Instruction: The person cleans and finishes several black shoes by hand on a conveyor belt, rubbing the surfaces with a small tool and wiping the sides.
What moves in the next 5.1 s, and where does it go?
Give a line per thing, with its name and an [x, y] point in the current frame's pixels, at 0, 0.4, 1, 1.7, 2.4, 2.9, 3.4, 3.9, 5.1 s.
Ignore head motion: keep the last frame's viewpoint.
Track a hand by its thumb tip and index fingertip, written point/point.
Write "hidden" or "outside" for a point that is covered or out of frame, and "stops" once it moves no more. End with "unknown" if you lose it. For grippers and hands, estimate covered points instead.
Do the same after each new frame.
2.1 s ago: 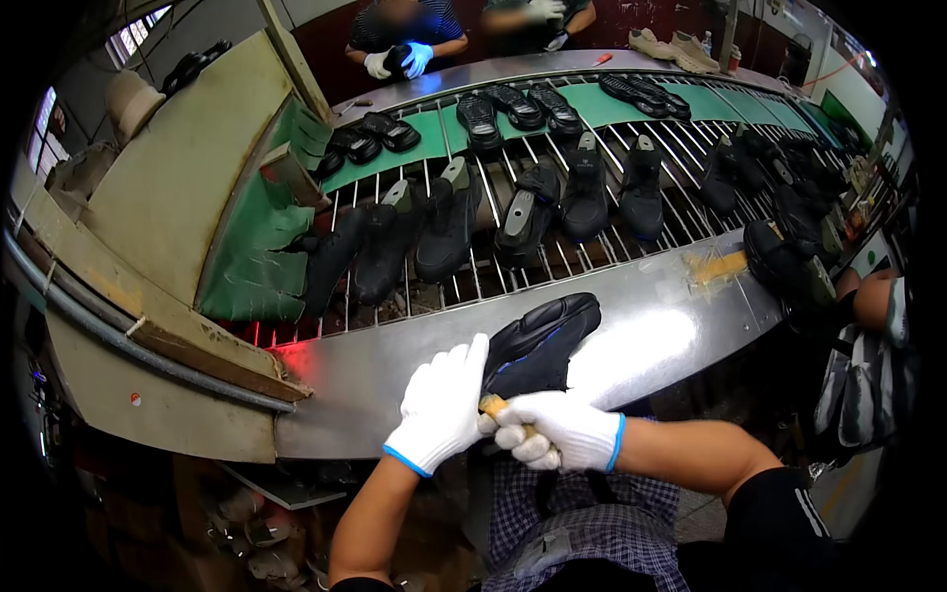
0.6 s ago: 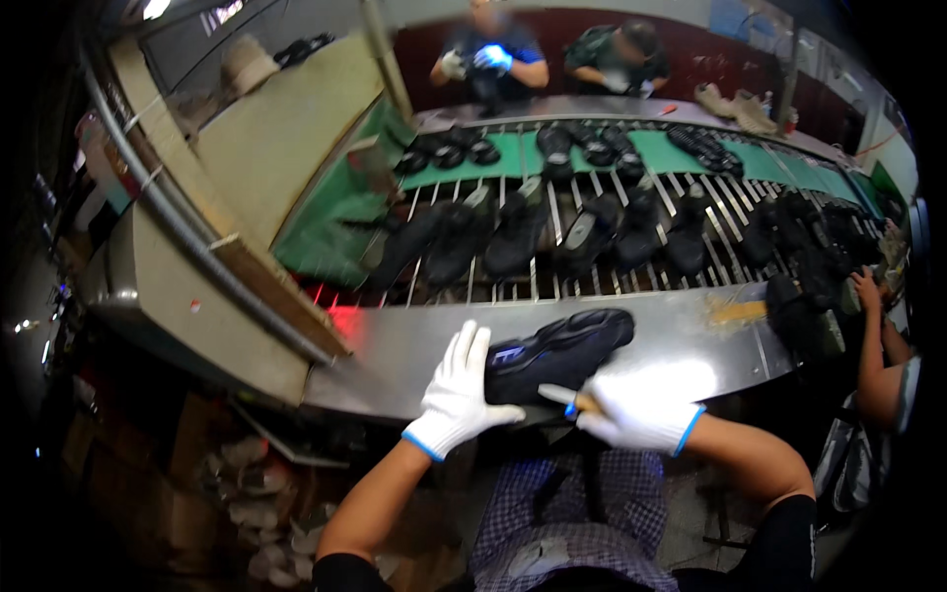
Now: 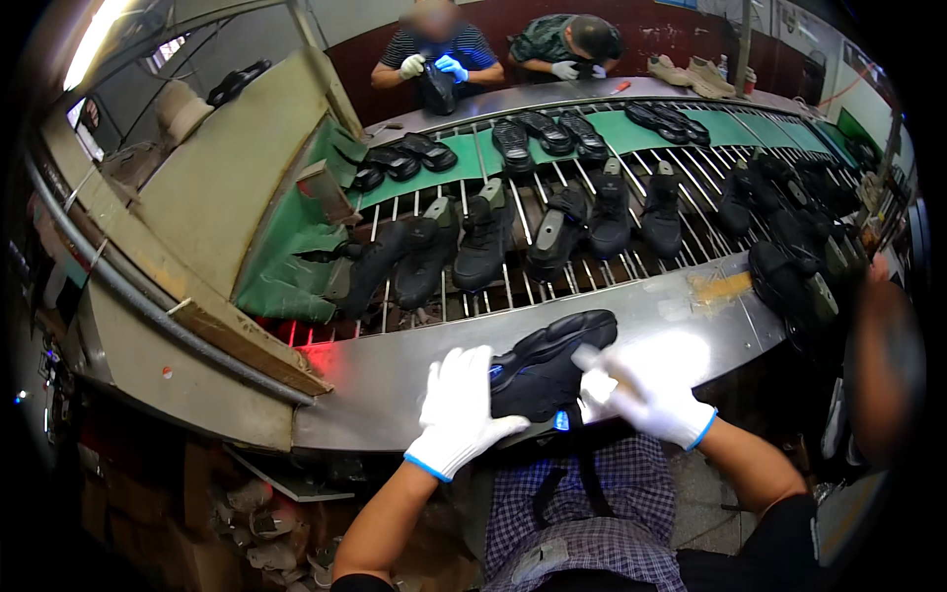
black sneaker with blue heel insert: [547, 367] [580, 353] [552, 369] [546, 379] [503, 392] [531, 496] [532, 493] [638, 296] [683, 161]
wooden-handled knife: [610, 370] [667, 344] [590, 386] [553, 383] [659, 346] stops
left hand: [522, 416]/[490, 343] [610, 361]/[604, 298] [536, 398]/[518, 331] [533, 397]/[525, 338] [437, 372]/[420, 353] [514, 395]/[528, 391] [495, 403]/[507, 396] [473, 395]/[465, 377] [560, 163]/[554, 140]
right hand: [608, 385]/[598, 348] [653, 348]/[649, 339] [592, 406]/[593, 372] [546, 409]/[543, 374] [567, 381]/[575, 361] [560, 485]/[560, 476] [547, 465]/[562, 450] [683, 327]/[647, 324] [602, 160]/[599, 145]

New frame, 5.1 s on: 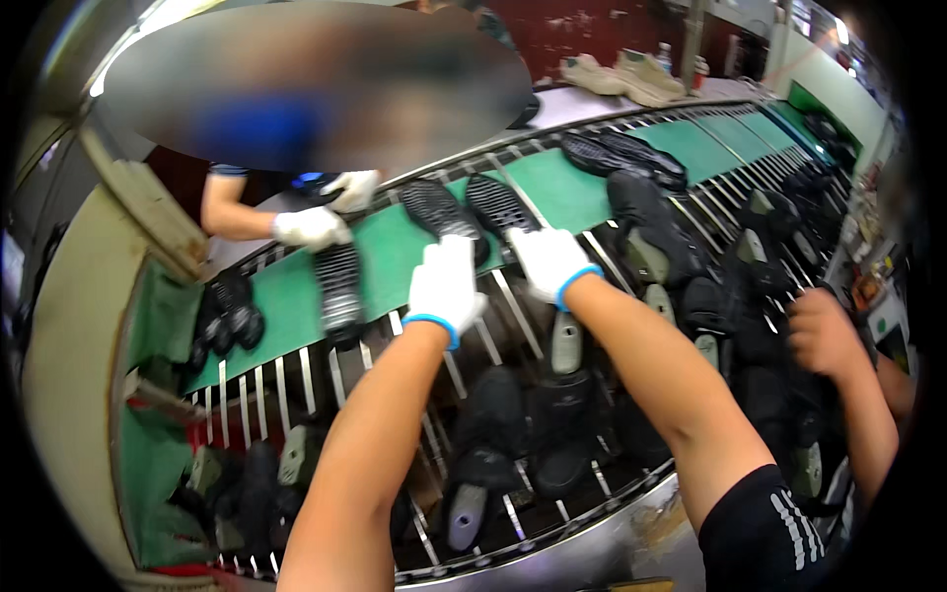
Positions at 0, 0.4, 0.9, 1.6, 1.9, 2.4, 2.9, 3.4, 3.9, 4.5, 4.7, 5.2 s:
black shoe sole with blue heel insert: [503, 212] [570, 206] [529, 568] outside outside outside outside [417, 584] outside outside outside outside
black shoe sole with blue heel insert: [442, 219] [461, 232] [349, 531] outside stops
black shoe upper on green last: [666, 408] [666, 408] [666, 408] [666, 408] [650, 351] [701, 433] outside outside outside outside outside hidden
left hand: [478, 290]/[465, 250] [487, 287]/[480, 262] outside outside outside outside outside [359, 543]/[357, 528] outside outside outside outside
right hand: [543, 266]/[536, 240] [540, 275]/[554, 240] outside [609, 511]/[629, 464] [625, 408]/[663, 352] [735, 436]/[714, 419] outside outside outside outside outside outside

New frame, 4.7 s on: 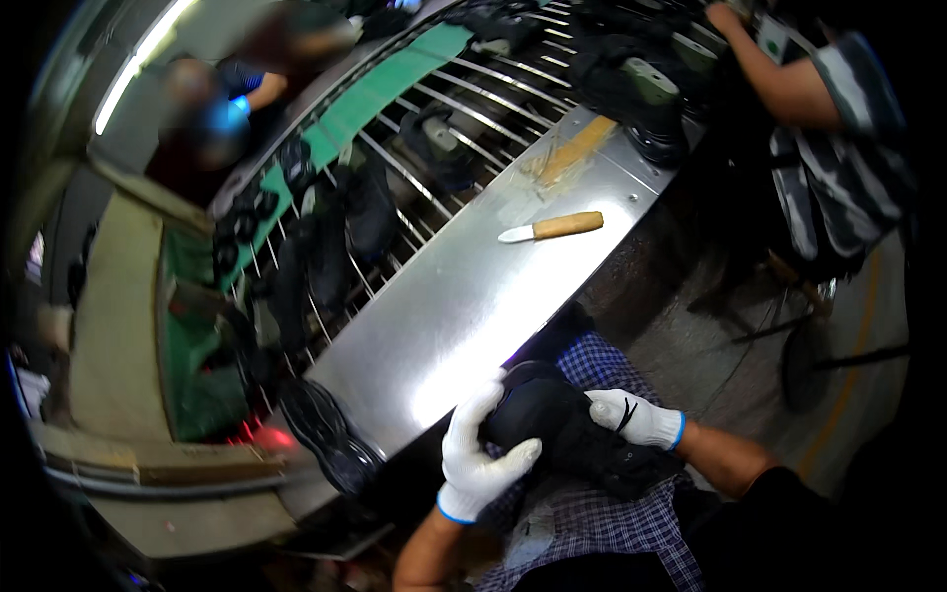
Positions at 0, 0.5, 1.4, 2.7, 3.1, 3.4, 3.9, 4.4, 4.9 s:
black shoe sole with blue heel insert: [521, 385] [469, 421] [444, 443] [445, 420] [532, 403] [533, 405] [525, 427] [539, 417] [538, 418]
black shoe upper on green last: [577, 434] [495, 490] [485, 502] [479, 501] [542, 456] [543, 470] [516, 519] [536, 479] [534, 481]
left hand: [536, 444]/[490, 384] [446, 456]/[402, 419] [421, 482]/[403, 427] [421, 430]/[439, 391] [511, 416]/[487, 385] [526, 402]/[495, 381] [502, 403]/[501, 382] [550, 451]/[511, 393] [544, 448]/[522, 388]
right hand: [583, 409]/[558, 412] [535, 440]/[511, 411] [489, 433]/[453, 407] [498, 456]/[464, 408] [559, 377]/[515, 301] [559, 362]/[517, 310] [560, 445]/[504, 379] [573, 405]/[533, 347] [563, 394]/[534, 340]

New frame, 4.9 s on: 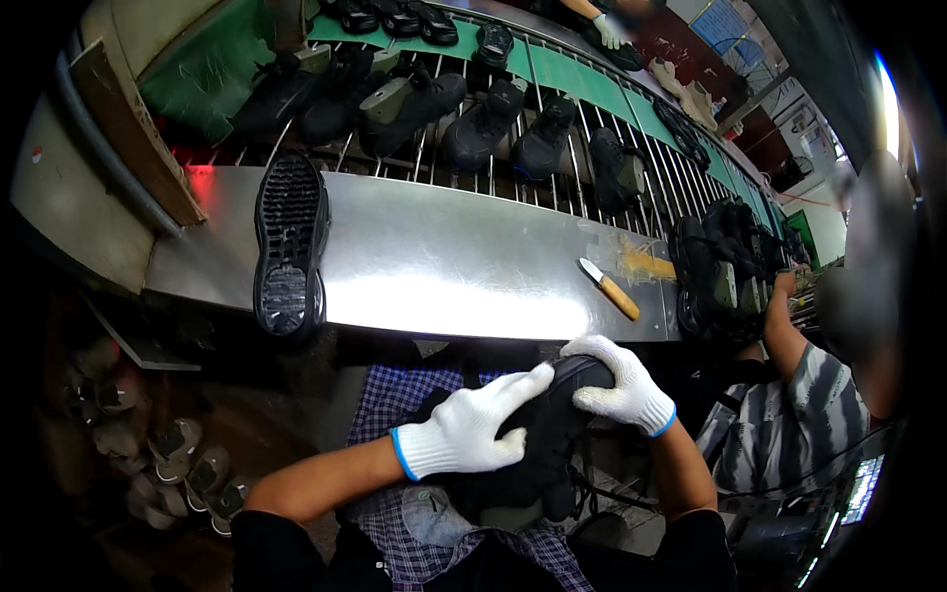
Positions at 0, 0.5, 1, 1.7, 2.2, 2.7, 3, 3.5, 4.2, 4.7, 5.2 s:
wooden-handled knife: [611, 290] [611, 290] [611, 290] [611, 290] [611, 290] [611, 290] [611, 290] [622, 290] [635, 290] [569, 293] [517, 300]
black shoe sole with blue heel insert: [521, 403] [528, 388] [517, 386] [516, 453] [524, 448] [506, 444] [604, 392] [620, 277] [481, 259] [537, 255] [539, 255]
black shoe upper on green last: [536, 451] [501, 423] [483, 443] [515, 391] [510, 397] [498, 405] [531, 377] [590, 303] [464, 298] [518, 305] [516, 295]
left hand: [512, 430]/[539, 372] [422, 319]/[471, 329] [528, 340]/[536, 356] [506, 467]/[512, 425] [517, 461]/[502, 419] [483, 449]/[477, 354] [524, 437]/[524, 313] [603, 378]/[641, 324] [439, 313]/[395, 298] [503, 330]/[483, 258] [499, 324]/[495, 250]
right hand: [570, 400]/[570, 347] [590, 463]/[588, 394] [530, 434]/[548, 374] [510, 484]/[532, 424] [526, 473]/[536, 415] [492, 462]/[495, 387] [555, 374]/[535, 307] [642, 313]/[654, 275] [633, 302]/[641, 285] [570, 314]/[585, 298] [524, 324]/[538, 325]

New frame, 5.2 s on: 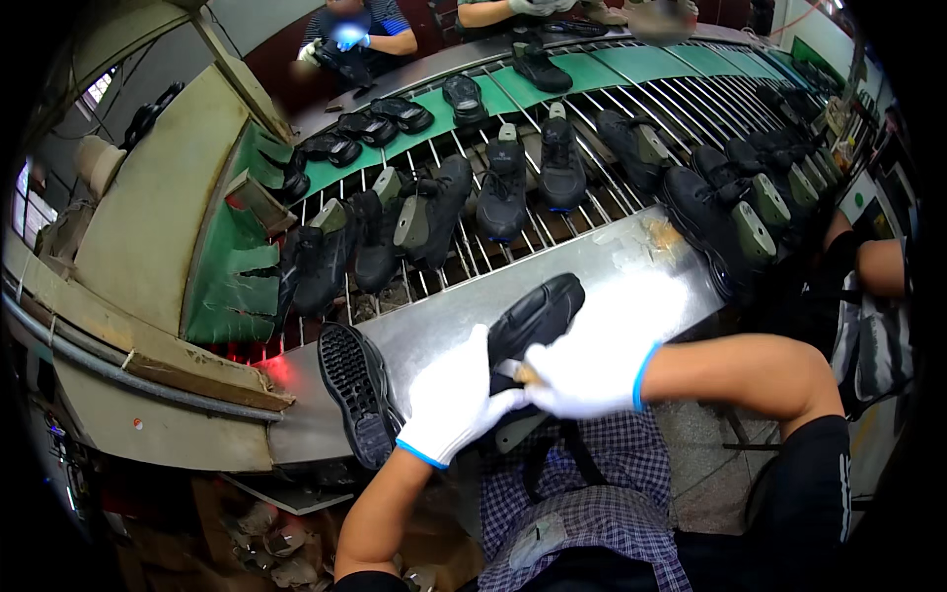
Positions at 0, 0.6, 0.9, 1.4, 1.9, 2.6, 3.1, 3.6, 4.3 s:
wooden-handled knife: [521, 371] [630, 295] [615, 300] [594, 296] [509, 386] [561, 323] [648, 288] [651, 301] [651, 301]
black shoe sole with blue heel insert: [530, 315] [533, 317] [493, 331] [510, 327] [510, 311] [514, 316] [517, 350] [556, 254] [533, 348]
black shoe upper on green last: [525, 363] [530, 364] [512, 379] [525, 363] [536, 339] [531, 361] [548, 383] [520, 290] [529, 382]
left hand: [522, 395]/[487, 334] [525, 396]/[487, 326] [575, 328]/[542, 280] [494, 407]/[439, 344] [510, 370]/[494, 306] [511, 384]/[492, 319] [537, 434]/[553, 391] [515, 361]/[480, 306] [559, 444]/[573, 420]
right hand: [528, 396]/[555, 382] [628, 315]/[638, 296] [608, 308]/[621, 283] [586, 319]/[590, 297] [519, 405]/[538, 382] [560, 329]/[573, 324] [634, 303]/[641, 278] [567, 307]/[588, 238] [591, 386]/[567, 343]

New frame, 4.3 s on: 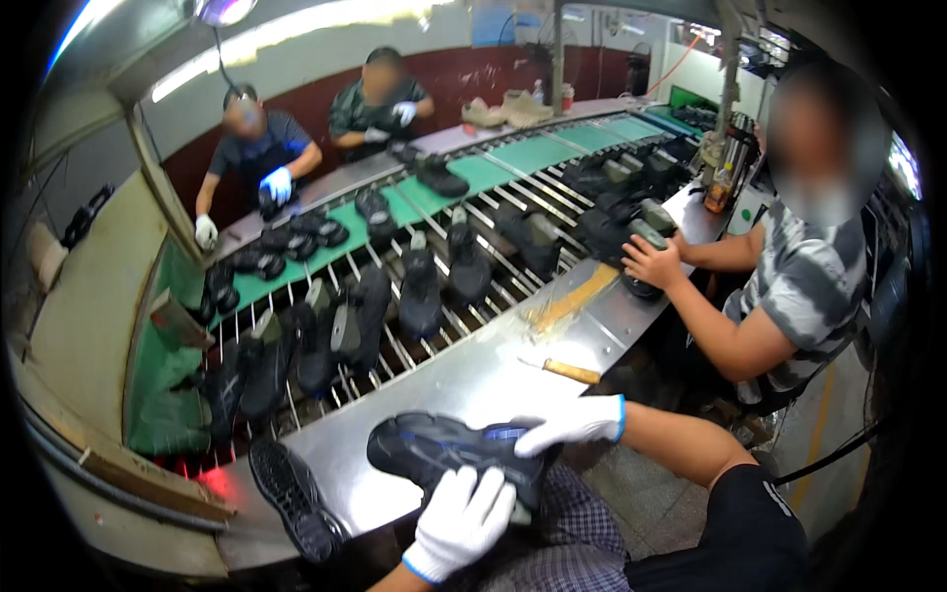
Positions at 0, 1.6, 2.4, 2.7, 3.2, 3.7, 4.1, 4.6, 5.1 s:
black shoe sole with blue heel insert: [459, 437] [626, 273] hidden hidden hidden hidden hidden hidden hidden
black shoe sole with blue heel insert: [297, 499] [297, 499] [297, 499] [294, 497] [419, 501] [494, 495] [488, 502] [433, 482] [402, 539]
black shoe upper on green last: [462, 466] [604, 261] hidden hidden hidden hidden hidden hidden hidden
black shoe upper on green last: [530, 237] [511, 246] [533, 367] [514, 497] [531, 501] [538, 539] [529, 544] [456, 543] outside
left hand: [497, 509]/[503, 486] [441, 493]/[429, 474] [489, 457]/[470, 423] [261, 439]/[234, 432] [389, 459]/[384, 430] [513, 553]/[483, 485] [507, 562]/[474, 498] [418, 536]/[382, 486] [381, 563]/[350, 532]
right hand: [514, 456]/[487, 425] [517, 291]/[530, 243] [553, 377]/[512, 367] [532, 468]/[497, 485] [513, 497]/[487, 491] [548, 513]/[518, 522] [537, 523]/[510, 530] [459, 530]/[454, 510] [411, 538]/[386, 519]

